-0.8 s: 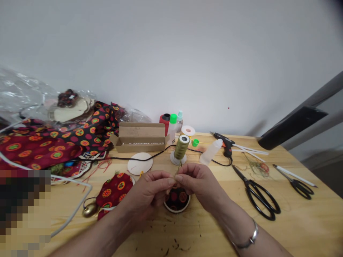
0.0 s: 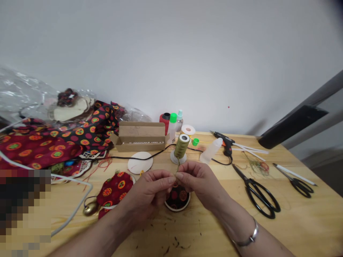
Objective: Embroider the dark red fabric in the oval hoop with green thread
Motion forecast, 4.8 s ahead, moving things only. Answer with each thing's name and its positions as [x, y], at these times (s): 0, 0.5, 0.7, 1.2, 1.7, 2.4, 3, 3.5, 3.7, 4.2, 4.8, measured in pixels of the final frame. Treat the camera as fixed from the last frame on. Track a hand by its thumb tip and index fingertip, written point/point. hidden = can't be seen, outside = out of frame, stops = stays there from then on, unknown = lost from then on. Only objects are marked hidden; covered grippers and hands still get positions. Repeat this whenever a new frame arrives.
left hand: [176, 178]/[174, 184] [176, 179]/[176, 183] [176, 178]/[176, 183] [173, 175]/[172, 180] [173, 171]/[172, 173] [169, 167]/[162, 179] [177, 174]/[178, 175] [179, 179]/[180, 183] [181, 179]/[181, 182] [178, 177]/[177, 181] [175, 174]/[176, 178]
right hand: [175, 174]/[180, 177] [175, 174]/[180, 177] [175, 175]/[179, 177] [176, 170]/[177, 177] [180, 174]/[179, 182] [164, 210]/[169, 210] [175, 170]/[173, 173] [177, 172]/[179, 178] [178, 173]/[181, 180] [176, 176]/[175, 180] [181, 171]/[181, 177]

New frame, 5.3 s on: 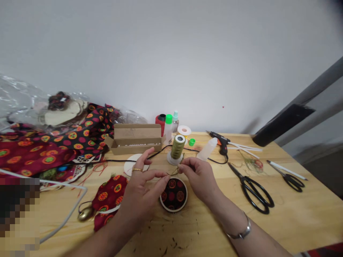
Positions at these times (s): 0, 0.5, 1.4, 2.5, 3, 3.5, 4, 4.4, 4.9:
left hand: [166, 175]/[169, 178] [172, 184]/[182, 188] [182, 192]/[178, 169] [172, 182]/[176, 186] [170, 182]/[174, 178] [175, 180]/[175, 183] [174, 180]/[175, 183] [175, 181]/[177, 181] [174, 181]/[174, 185]
right hand: [181, 165]/[179, 171] [177, 167]/[178, 172] [172, 176]/[174, 181] [173, 174]/[176, 178] [171, 177]/[175, 180] stops

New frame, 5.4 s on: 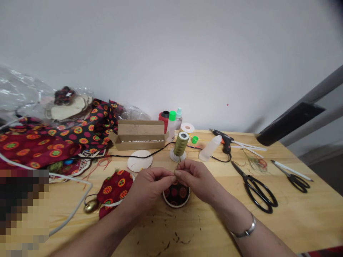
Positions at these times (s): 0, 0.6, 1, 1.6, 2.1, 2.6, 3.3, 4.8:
left hand: [178, 177]/[179, 181] [177, 176]/[179, 178] [177, 175]/[180, 175] [172, 168]/[172, 170] [170, 166]/[163, 176] [176, 174]/[176, 180] [170, 168]/[164, 177] [175, 172]/[178, 178]
right hand: [175, 173]/[179, 177] [176, 172]/[178, 176] [177, 168]/[177, 175] [182, 168]/[181, 175] [164, 205]/[167, 209] [176, 167]/[181, 174] [169, 179]/[175, 189] [182, 159]/[171, 165]

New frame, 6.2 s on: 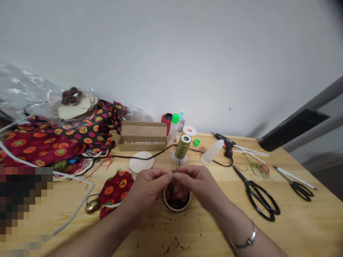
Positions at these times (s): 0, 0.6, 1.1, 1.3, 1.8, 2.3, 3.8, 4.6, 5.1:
left hand: [177, 175]/[178, 186] [178, 176]/[177, 184] [180, 177]/[179, 185] [179, 179]/[179, 180] [178, 176]/[176, 179] [177, 174]/[178, 178] [177, 176]/[178, 178] [178, 174]/[181, 178] [177, 173]/[178, 185]
right hand: [173, 173]/[171, 180] [176, 175]/[178, 179] [180, 172]/[181, 178] [180, 172]/[181, 178] [182, 170]/[183, 177] [182, 169]/[183, 176] [181, 172]/[183, 178] stops

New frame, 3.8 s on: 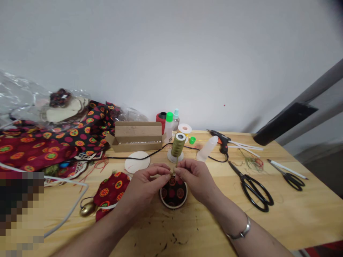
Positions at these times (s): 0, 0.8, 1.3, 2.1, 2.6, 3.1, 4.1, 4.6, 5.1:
left hand: [172, 174]/[173, 176] [173, 172]/[176, 176] [171, 171]/[173, 183] [172, 177]/[172, 182] [174, 180]/[181, 180] [171, 185]/[178, 180] [168, 187]/[172, 181] [163, 171]/[167, 157] [173, 177]/[178, 167]
right hand: [176, 170]/[177, 176] [176, 170]/[177, 175] [176, 170]/[178, 175] [176, 170]/[178, 175] [178, 169]/[179, 174] [178, 166]/[177, 171] [180, 161]/[183, 167] [177, 166]/[180, 172] [173, 171]/[175, 176]

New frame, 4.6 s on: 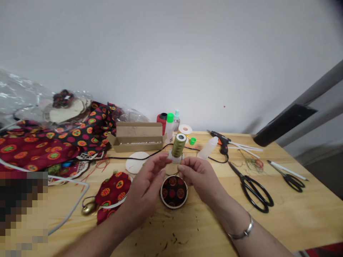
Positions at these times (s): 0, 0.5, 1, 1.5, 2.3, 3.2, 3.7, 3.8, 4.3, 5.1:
green thread strand: [174, 173] [172, 174] [173, 173] [172, 173] [173, 173] [172, 173] [172, 173] [172, 173] [167, 170] [170, 169]
left hand: [164, 171]/[167, 157] [173, 177]/[178, 167] [174, 177]/[177, 177] [174, 176]/[175, 178] [173, 178]/[178, 177] [175, 176]/[178, 175] [176, 177]/[177, 178] [175, 175]/[175, 177] [167, 168]/[169, 174] [172, 172]/[174, 177]
right hand: [178, 166]/[181, 172] [174, 172]/[175, 176] [174, 172]/[176, 177] [174, 172]/[176, 177] [174, 172]/[176, 176] [173, 173]/[176, 176] [174, 173]/[176, 177] [176, 171]/[174, 175] [175, 178]/[173, 184] [172, 168]/[170, 171]

